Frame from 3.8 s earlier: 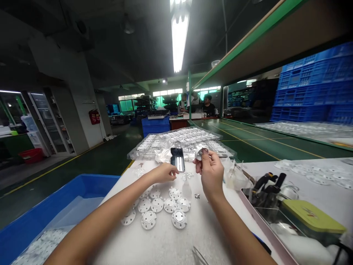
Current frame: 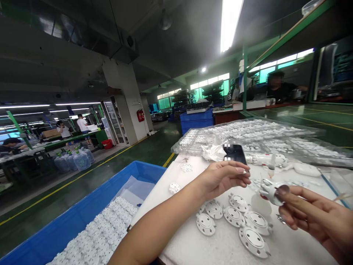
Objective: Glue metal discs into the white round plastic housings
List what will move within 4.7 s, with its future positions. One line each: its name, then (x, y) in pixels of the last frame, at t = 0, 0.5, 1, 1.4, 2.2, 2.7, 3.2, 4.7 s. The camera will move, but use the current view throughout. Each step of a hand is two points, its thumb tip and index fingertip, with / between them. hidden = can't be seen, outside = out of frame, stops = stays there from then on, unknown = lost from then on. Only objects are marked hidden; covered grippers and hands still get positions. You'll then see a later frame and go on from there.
white round plastic housing: (273, 192) (266, 199) (271, 195) (287, 201) (256, 176) (261, 193) (279, 208) (263, 192)
translucent glue squeeze bottle: (261, 205) (261, 205) (261, 205) (261, 205) (261, 205) (328, 195) outside outside
small white plastic insert: (246, 172) (258, 180) (265, 182) hidden hidden hidden hidden hidden
left hand: (248, 172)/(248, 169) (259, 182)/(258, 176) (269, 185)/(268, 183) (275, 196)/(285, 199) (258, 183)/(255, 173) (269, 190)/(258, 185) (285, 205)/(279, 202) (268, 194)/(262, 187)
right hand: (275, 191)/(275, 195) (264, 192)/(267, 203) (290, 206)/(281, 198) (303, 209)/(299, 201) (277, 192)/(277, 177) (292, 185)/(296, 180) outside outside

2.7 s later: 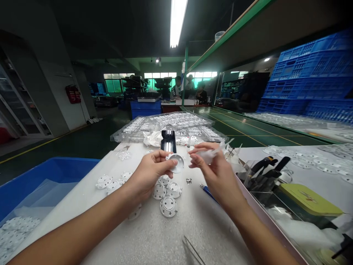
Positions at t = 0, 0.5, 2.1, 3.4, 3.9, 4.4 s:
white round plastic housing: (175, 163) (184, 172) (177, 163) (160, 180) (160, 182) (164, 188)
translucent glue squeeze bottle: (207, 156) (238, 161) (241, 163) (173, 169) stops
thin black applicator stick: hidden hidden (341, 242) (341, 242) (347, 249) hidden
left hand: (180, 160)/(175, 158) (187, 169)/(184, 168) (180, 163)/(176, 159) (165, 184)/(162, 172) (163, 188)/(163, 174) (171, 185)/(168, 184)
right hand: (193, 153)/(196, 149) (224, 156)/(232, 149) (242, 153)/(242, 152) outside (341, 247)/outside (350, 232)/outside

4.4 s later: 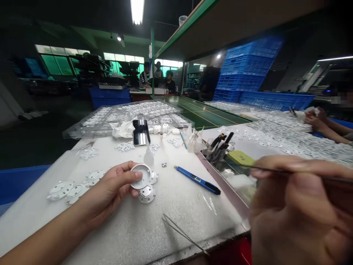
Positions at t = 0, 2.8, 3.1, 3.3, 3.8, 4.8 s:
white round plastic housing: (140, 177) (146, 187) (147, 189) (148, 190) (149, 179) (149, 189)
thin black applicator stick: (287, 172) (275, 184) (265, 183) (259, 182) stops
left hand: (147, 173)/(144, 173) (153, 182)/(151, 180) (155, 185)/(150, 182) (155, 184)/(146, 179) (138, 158)/(142, 151) (157, 148)/(154, 147)
right hand: (270, 172)/(274, 172) (275, 182)/(275, 183) (246, 188)/(249, 176) (159, 183)/(154, 173) (163, 181)/(154, 179) (164, 182)/(155, 187)

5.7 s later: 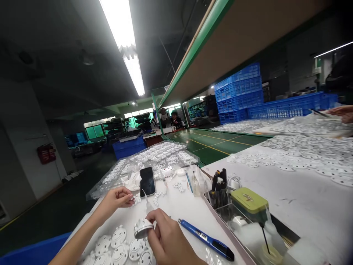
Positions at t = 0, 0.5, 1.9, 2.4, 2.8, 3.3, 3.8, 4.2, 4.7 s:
white round plastic housing: (143, 228) (151, 221) (149, 223) (147, 225) (147, 224) (146, 227) (147, 226) (146, 226) (147, 223)
left hand: (134, 193)/(133, 197) (131, 202)/(131, 197) (148, 220)/(151, 216) (147, 235)/(144, 226) (144, 223)/(145, 225) (143, 225)/(144, 225) (142, 230)/(143, 227) (144, 234)/(143, 230) (143, 234)/(140, 231)
right hand: (151, 231)/(145, 227) (151, 221)/(153, 223) (157, 225)/(149, 222) (156, 226)/(149, 220) (156, 227)/(148, 228) (154, 232)/(145, 231) (155, 229)/(148, 229) (156, 228)/(149, 229) (231, 257)/(236, 242)

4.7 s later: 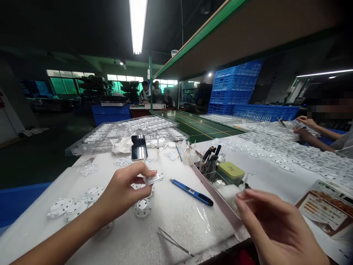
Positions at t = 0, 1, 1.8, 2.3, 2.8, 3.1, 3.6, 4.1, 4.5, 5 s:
white round plastic housing: (154, 177) (132, 156) (138, 160) (142, 165) (142, 166) (142, 166) (142, 166) (147, 173) (149, 176) (151, 179)
translucent glue squeeze bottle: hidden (151, 164) (181, 153) (177, 154) (172, 156) (173, 156) (177, 179) (173, 196) stops
thin black applicator stick: (246, 187) (246, 187) (246, 187) (246, 187) (246, 187) (246, 187) (246, 187) (246, 187) (263, 190) (188, 179)
left hand: (149, 185)/(148, 183) (131, 162)/(128, 160) (139, 161)/(131, 157) (144, 167)/(136, 159) (144, 167)/(137, 160) (144, 167)/(138, 157) (144, 168)/(136, 162) (148, 175)/(142, 168) (151, 178)/(144, 170) (154, 180)/(147, 172)
right hand: (236, 202)/(242, 193) (144, 168)/(148, 168) (177, 146)/(184, 137) unknown

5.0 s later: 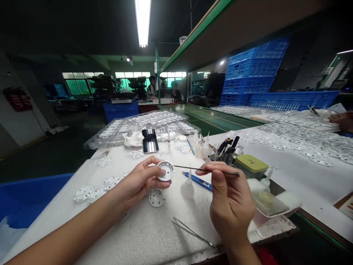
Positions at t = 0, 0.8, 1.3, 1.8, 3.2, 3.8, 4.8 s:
white round plastic housing: (164, 171) (169, 178) (169, 181) (171, 181) (193, 205) (196, 201) (188, 207)
thin black applicator stick: (205, 170) (268, 185) (306, 194) (273, 187) stops
small white plastic insert: hidden hidden hidden hidden (186, 153) (173, 152) hidden
left hand: (168, 171)/(161, 164) (172, 177)/(164, 169) (173, 182)/(164, 175) (174, 180)/(164, 175) (188, 152)/(183, 152) (177, 149)/(171, 151) (188, 205)/(191, 202)

